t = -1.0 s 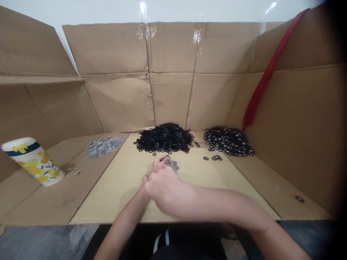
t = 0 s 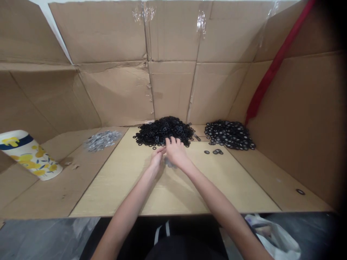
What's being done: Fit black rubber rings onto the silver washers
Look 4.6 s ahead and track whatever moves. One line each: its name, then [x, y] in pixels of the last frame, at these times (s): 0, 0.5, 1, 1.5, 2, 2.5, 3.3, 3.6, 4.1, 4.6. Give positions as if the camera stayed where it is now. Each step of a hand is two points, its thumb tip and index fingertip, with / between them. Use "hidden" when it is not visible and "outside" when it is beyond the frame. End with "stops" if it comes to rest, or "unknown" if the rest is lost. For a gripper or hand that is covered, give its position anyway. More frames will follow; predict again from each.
right hand: [169, 149]/[165, 143] [167, 151]/[168, 148] [170, 151]/[170, 146] [170, 150]/[174, 145] [170, 150]/[173, 144] [172, 148]/[175, 145] [169, 149]/[175, 147] [169, 151]/[175, 146] [172, 147]/[179, 146] [171, 147]/[178, 147]

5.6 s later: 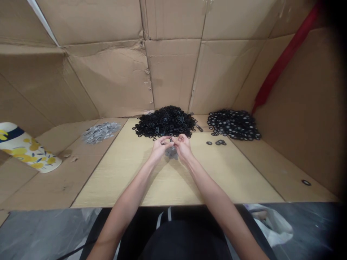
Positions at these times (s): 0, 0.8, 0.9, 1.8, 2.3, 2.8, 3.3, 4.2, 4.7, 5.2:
right hand: [172, 137]/[180, 140] [173, 140]/[179, 136] [173, 139]/[180, 135] [173, 140]/[180, 134] [172, 146]/[174, 140] [176, 143]/[178, 137] [175, 137]/[185, 134] [173, 138]/[183, 136] [173, 139]/[181, 136] [173, 148]/[177, 139]

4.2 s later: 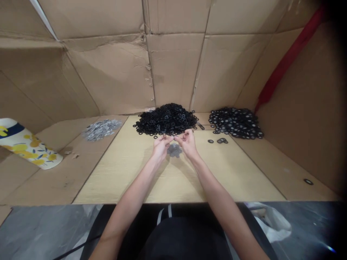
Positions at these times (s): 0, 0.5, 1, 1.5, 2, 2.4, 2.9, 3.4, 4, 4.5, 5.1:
left hand: [174, 137]/[167, 137] [175, 137]/[170, 136] [175, 140]/[170, 138] [174, 139]/[170, 139] [172, 138]/[167, 138] [173, 139]/[169, 140] [176, 140]/[172, 138] [180, 143]/[175, 137] [174, 137]/[168, 132] [175, 139]/[172, 132] [174, 139]/[172, 132]
right hand: [174, 136]/[184, 134] [175, 136]/[183, 134] [174, 145]/[178, 137] [175, 141]/[179, 137] [175, 145]/[176, 138] [174, 139]/[176, 138] [175, 139]/[179, 135] [175, 138]/[181, 135] [173, 137]/[181, 133] [174, 141]/[180, 134] [174, 142]/[179, 135]

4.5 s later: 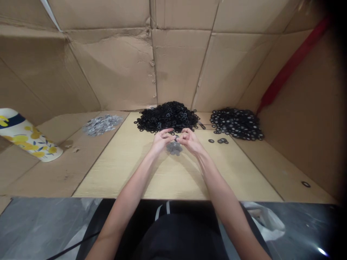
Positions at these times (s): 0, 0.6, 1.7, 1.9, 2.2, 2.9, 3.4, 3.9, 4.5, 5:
black rubber ring: [176, 139] [175, 140] [183, 134] [181, 136] [177, 138] [176, 140] [176, 142] [177, 137] [177, 139] [177, 141]
silver mesh washer: [177, 138] [176, 139] [184, 134] [182, 136] [177, 138] [176, 140] [176, 141] [177, 137] [177, 139] [177, 141]
left hand: [177, 137]/[174, 129] [176, 137]/[173, 130] [172, 131]/[174, 132] [173, 131]/[175, 133] [177, 136]/[175, 134] [177, 138]/[175, 134] [178, 140]/[176, 136] [177, 137]/[174, 135] stops
right hand: [176, 139]/[182, 132] [175, 140]/[180, 133] [183, 134]/[192, 130] [183, 135]/[191, 130] [178, 138]/[185, 132] [177, 140]/[183, 133] [175, 143]/[181, 135] [177, 135]/[184, 132] [177, 137]/[184, 133] [177, 141]/[185, 136]

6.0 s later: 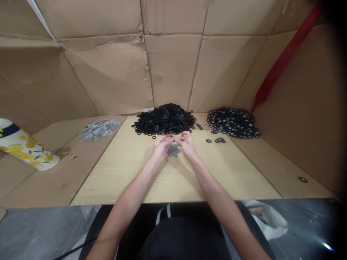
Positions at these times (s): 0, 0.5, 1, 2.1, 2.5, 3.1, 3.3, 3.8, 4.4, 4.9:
right hand: [174, 138]/[182, 135] [173, 142]/[178, 137] [174, 138]/[181, 134] [175, 138]/[184, 135] [173, 139]/[181, 135] [173, 141]/[178, 134] [174, 139]/[180, 133] [175, 138]/[180, 133] [174, 139]/[178, 135] [173, 139]/[175, 137]

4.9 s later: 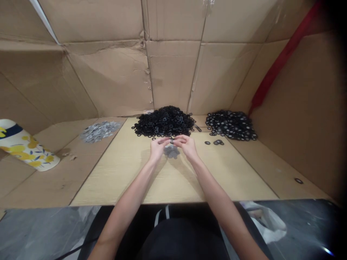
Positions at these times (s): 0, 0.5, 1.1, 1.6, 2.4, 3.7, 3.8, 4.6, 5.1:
black rubber ring: [172, 142] [172, 141] [171, 142] [174, 142] [200, 143] stops
silver mesh washer: [172, 142] [172, 141] [171, 142] [174, 142] [200, 143] stops
black rubber ring: hidden hidden hidden hidden [164, 145] [169, 144] [169, 144] [171, 142] [173, 142]
left hand: [172, 140]/[170, 138] [172, 141]/[171, 139] [172, 142]/[171, 139] [170, 142]/[170, 141] [164, 144]/[162, 138] [170, 142]/[169, 140] [171, 142]/[170, 140] [174, 143]/[173, 139] [177, 145]/[175, 141]
right hand: [173, 140]/[174, 138] [172, 145]/[167, 136] [171, 144]/[169, 135] [174, 143]/[171, 138] [176, 151]/[171, 147] [172, 142]/[172, 141] [172, 142]/[172, 141] [174, 142]/[176, 136] [174, 142]/[180, 136]

